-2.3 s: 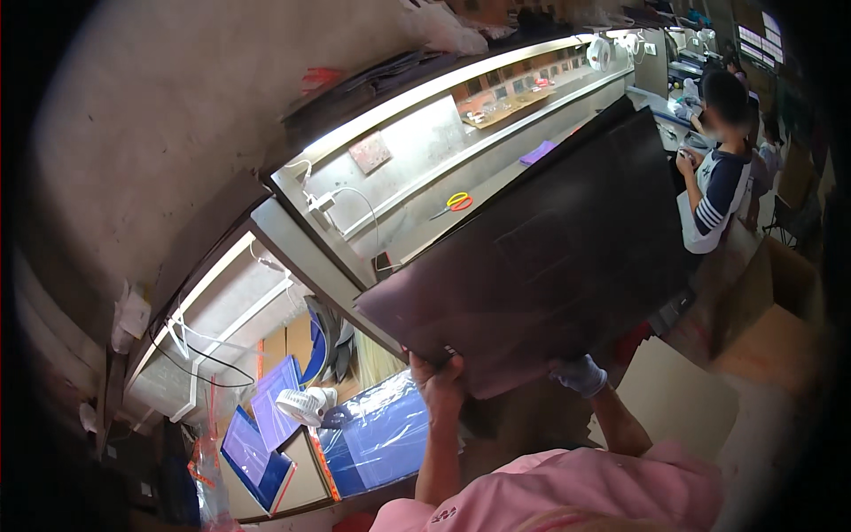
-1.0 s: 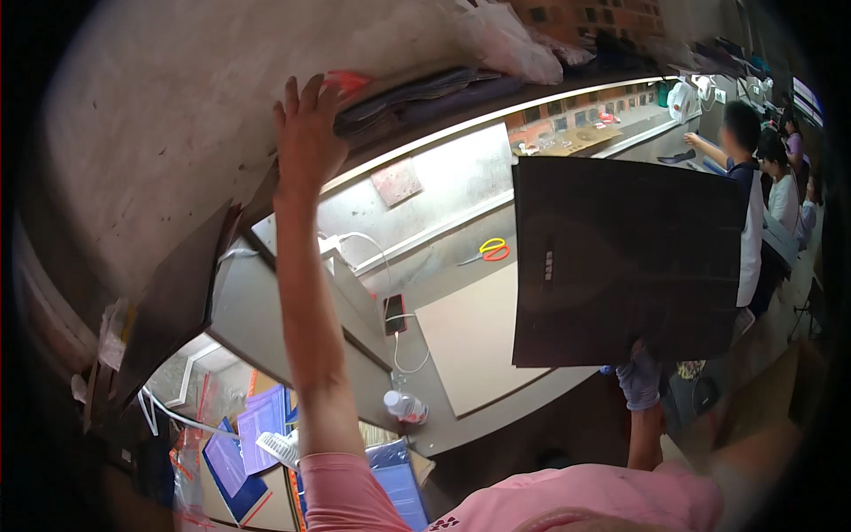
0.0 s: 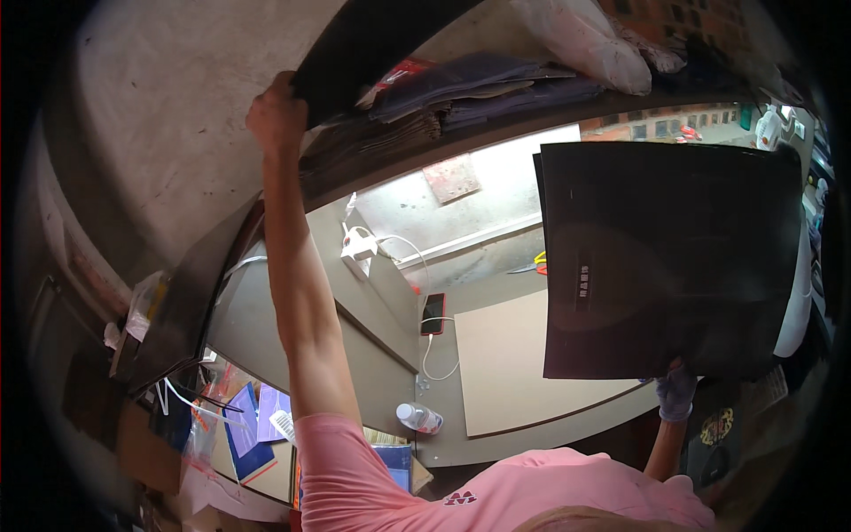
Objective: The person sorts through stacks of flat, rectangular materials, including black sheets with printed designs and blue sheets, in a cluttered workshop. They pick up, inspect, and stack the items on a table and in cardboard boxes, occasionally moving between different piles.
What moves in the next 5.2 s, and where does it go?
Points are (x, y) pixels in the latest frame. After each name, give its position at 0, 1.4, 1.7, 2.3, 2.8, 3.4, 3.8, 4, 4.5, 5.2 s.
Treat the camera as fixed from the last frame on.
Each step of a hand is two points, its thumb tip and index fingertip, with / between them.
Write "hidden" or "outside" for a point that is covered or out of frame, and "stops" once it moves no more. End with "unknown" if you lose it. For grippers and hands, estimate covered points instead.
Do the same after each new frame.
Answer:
black jacket-print sheets: (672, 259) (624, 208) (557, 215) (505, 260) (503, 246) (325, 268) (309, 266) (350, 286) (635, 309) (586, 396)
black jacket-print sheets: (186, 306) (186, 306) (186, 306) (191, 310) (179, 296) (164, 303) (123, 308) (140, 329) (404, 332) (484, 401)
left hand: (294, 100)/(299, 77) (295, 250)/(274, 205) (168, 401)/(174, 392) (164, 348)/(162, 327) (206, 381)/(182, 371) (207, 392)/(193, 373) (228, 429)/(201, 413) (254, 457)/(221, 434) (373, 473)/(348, 441) (461, 450)/(455, 428)
right hand: (666, 367)/(671, 356) (625, 338)/(628, 317) (594, 333)/(595, 313) (574, 331)/(562, 317) (575, 313)/(569, 289) (432, 255)/(419, 239) (435, 248)/(418, 243) (491, 261)/(470, 248) (675, 315)/(661, 287) (651, 407)/(651, 393)

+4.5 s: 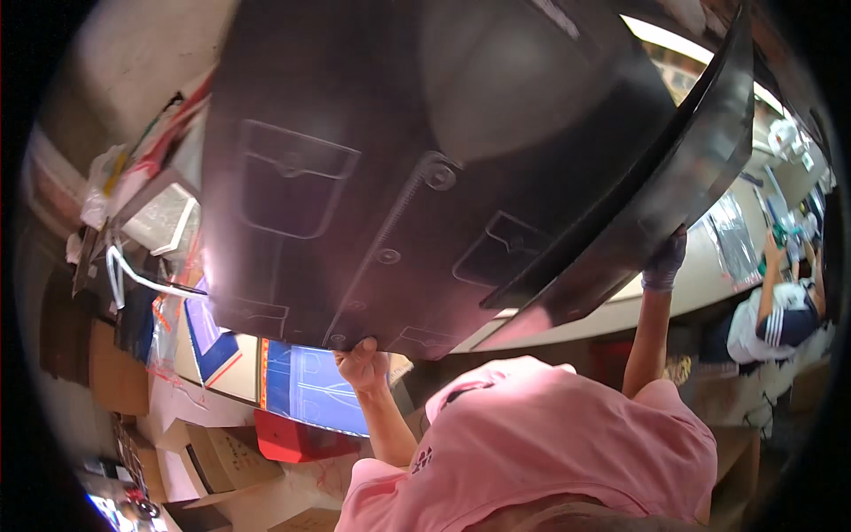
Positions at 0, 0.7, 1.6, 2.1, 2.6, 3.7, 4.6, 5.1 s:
black jacket-print sheets: (645, 213) (591, 286) (524, 348) (520, 341) (516, 350) (532, 285) (403, 79) (206, 6)
black jacket-print sheets: (412, 186) (473, 285) (513, 326) (510, 302) (518, 293) (522, 277) (401, 78) (189, 16)
left hand: (371, 352)/(343, 311) (448, 335)/(442, 310) (444, 351)/(445, 342) (447, 338)/(444, 328) (440, 345)/(445, 331) (474, 320)/(471, 303) (268, 194)/(262, 175) (65, 138)/(90, 112)
right hand: (682, 229)/(670, 201) (654, 311)/(654, 297) (563, 319)/(568, 316) (556, 327)/(550, 312) (554, 332)/(541, 322) (562, 280)/(564, 264) (627, 191)/(592, 154) outside

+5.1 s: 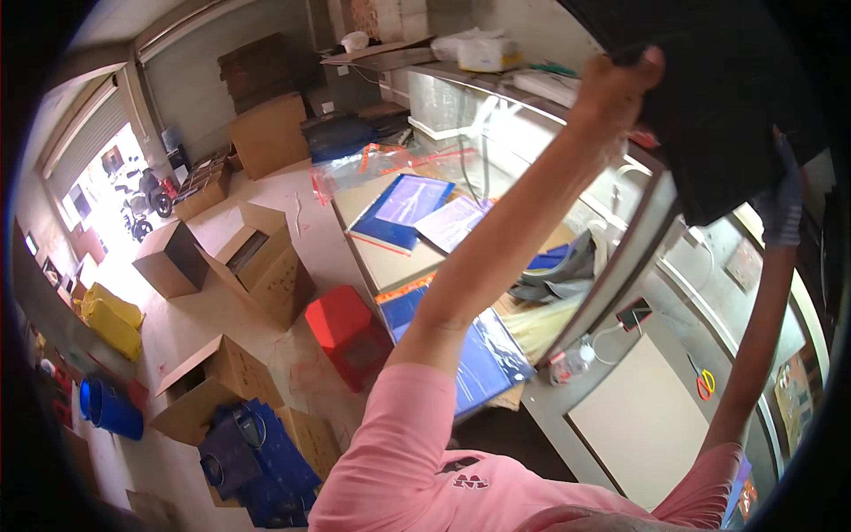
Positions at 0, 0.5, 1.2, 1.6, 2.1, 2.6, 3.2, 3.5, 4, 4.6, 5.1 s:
black jacket-print sheets: (711, 93) (629, 114) (615, 101) (632, 106) (627, 104) (623, 106) (612, 102) stops
black jacket-print sheets: (711, 93) (629, 119) (609, 110) (622, 116) (626, 110) (622, 112) (611, 112) stops
black sheet with gold dragon emblem: hidden (388, 61) (388, 61) (406, 50) (372, 57) (364, 67) (318, 85) (255, 145) (238, 142) (755, 355) (759, 481)
left hand: (662, 55)/(664, 63) (412, 77)/(415, 84) (376, 69)/(381, 69) (379, 61)/(386, 62) (390, 70)/(394, 73) (361, 77)/(367, 71) (315, 111)/(313, 105) (263, 197)/(261, 186) (261, 261)/(250, 237) (577, 337)/(578, 261) (770, 182)/(778, 173)
right hand: (778, 139)/(764, 124) (734, 153)/(722, 148) (714, 154)/(702, 153) (710, 142)/(697, 163) (729, 164)/(721, 159) (728, 174)/(719, 168) (736, 186)/(734, 182) (760, 204)/(757, 187) (721, 318)/(726, 301) unknown

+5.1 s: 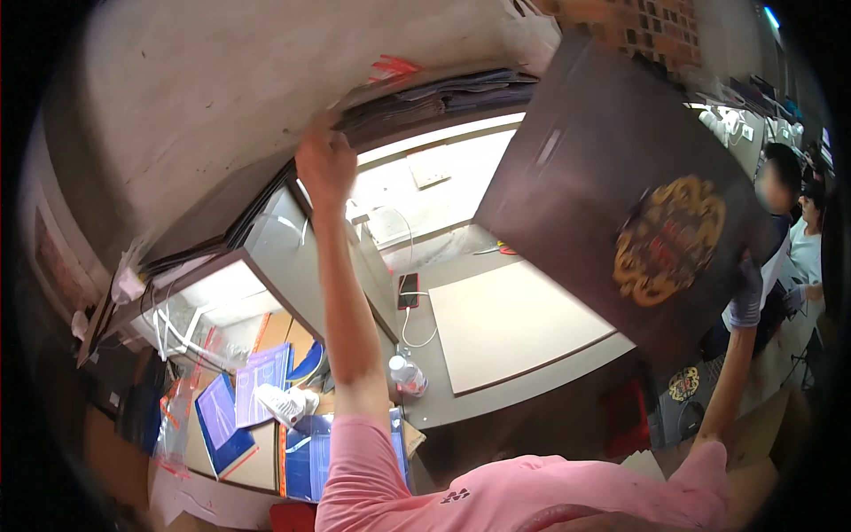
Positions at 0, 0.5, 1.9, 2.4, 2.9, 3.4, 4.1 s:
black sheet with gold dragon emblem: (632, 206) (685, 196) (669, 192) (656, 175) (633, 107) (599, 104) (484, 107)
black sheet with red round emblem: (412, 86) (407, 90) (431, 54) (396, 44) (372, 52) (359, 53) (362, 103)
left hand: (335, 131)/(337, 116) (331, 91)/(316, 104) (338, 105)/(331, 89) (331, 119)/(322, 102) (312, 119)/(300, 123) (306, 127)/(293, 128) (332, 116)/(327, 102)
right hand: (745, 262)/(742, 243) (757, 271)/(752, 253) (736, 265)/(730, 244) (720, 255)/(716, 238) (685, 198)/(686, 185) (671, 179)/(658, 164) (533, 147)/(518, 145)

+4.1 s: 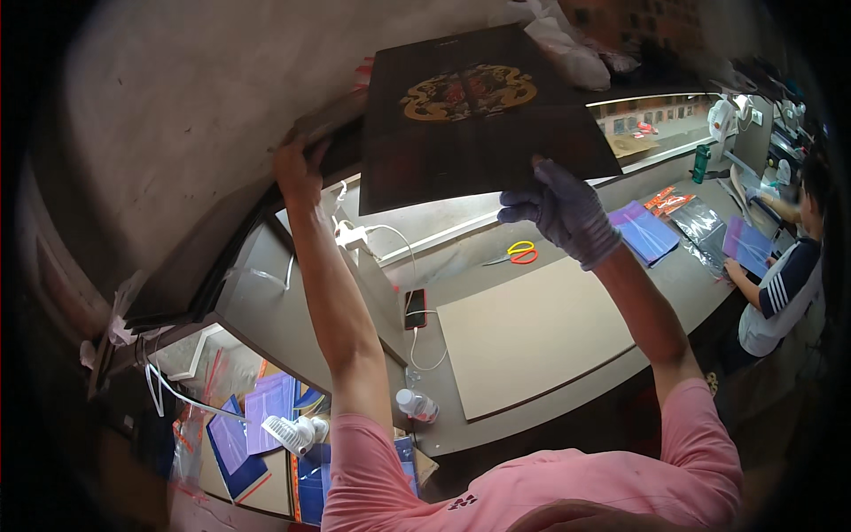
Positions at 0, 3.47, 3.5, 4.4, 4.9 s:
stack of tan-backed printed sheets: (539, 335) (539, 335) (549, 335) (530, 361) (506, 363)
left hand: (306, 136)/(301, 120) (449, 320)/(434, 316) (452, 338)/(437, 332) (452, 387)/(435, 383) (453, 384)/(435, 383)
right hand: (543, 162)/(524, 160) (623, 291)/(627, 279) (622, 296)/(628, 284) (612, 319)/(603, 289) (565, 357)/(556, 323)

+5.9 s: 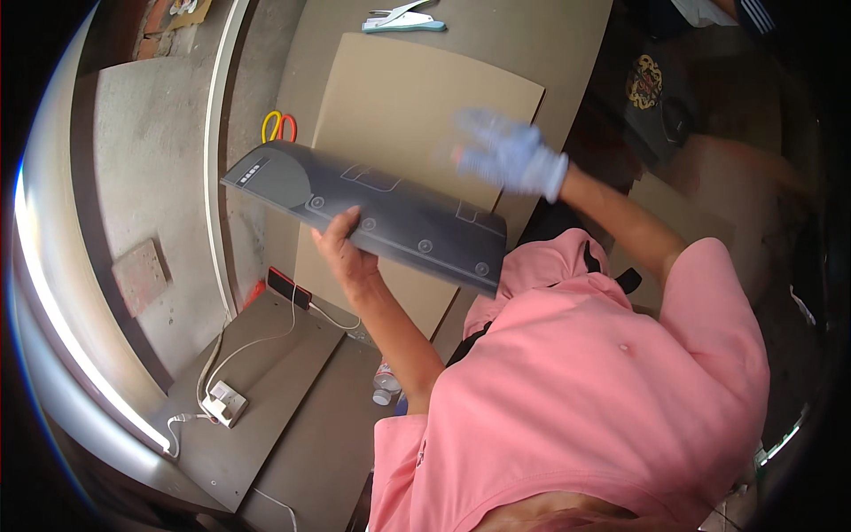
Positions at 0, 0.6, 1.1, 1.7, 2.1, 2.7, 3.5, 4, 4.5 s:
stack of tan-backed printed sheets: (399, 186) (392, 185) (358, 191) (363, 207) (362, 219) (381, 219) (384, 214) (394, 198) (410, 191)
left hand: (353, 209)/(334, 189) (349, 206)/(265, 202) (360, 149)/(350, 139) (333, 200)/(333, 181) (333, 212)/(329, 188) (334, 215)/(324, 190) (334, 213)/(325, 188) (343, 188)/(337, 162) (366, 167)/(334, 155)
right hand: (463, 158)/(461, 117) (516, 89)/(506, 67) (500, 305)/(454, 243) (464, 341)/(419, 290) (431, 305)/(402, 218) (459, 213)/(420, 175) (460, 204)/(422, 166) (461, 189)/(428, 159) (478, 128)/(467, 119)

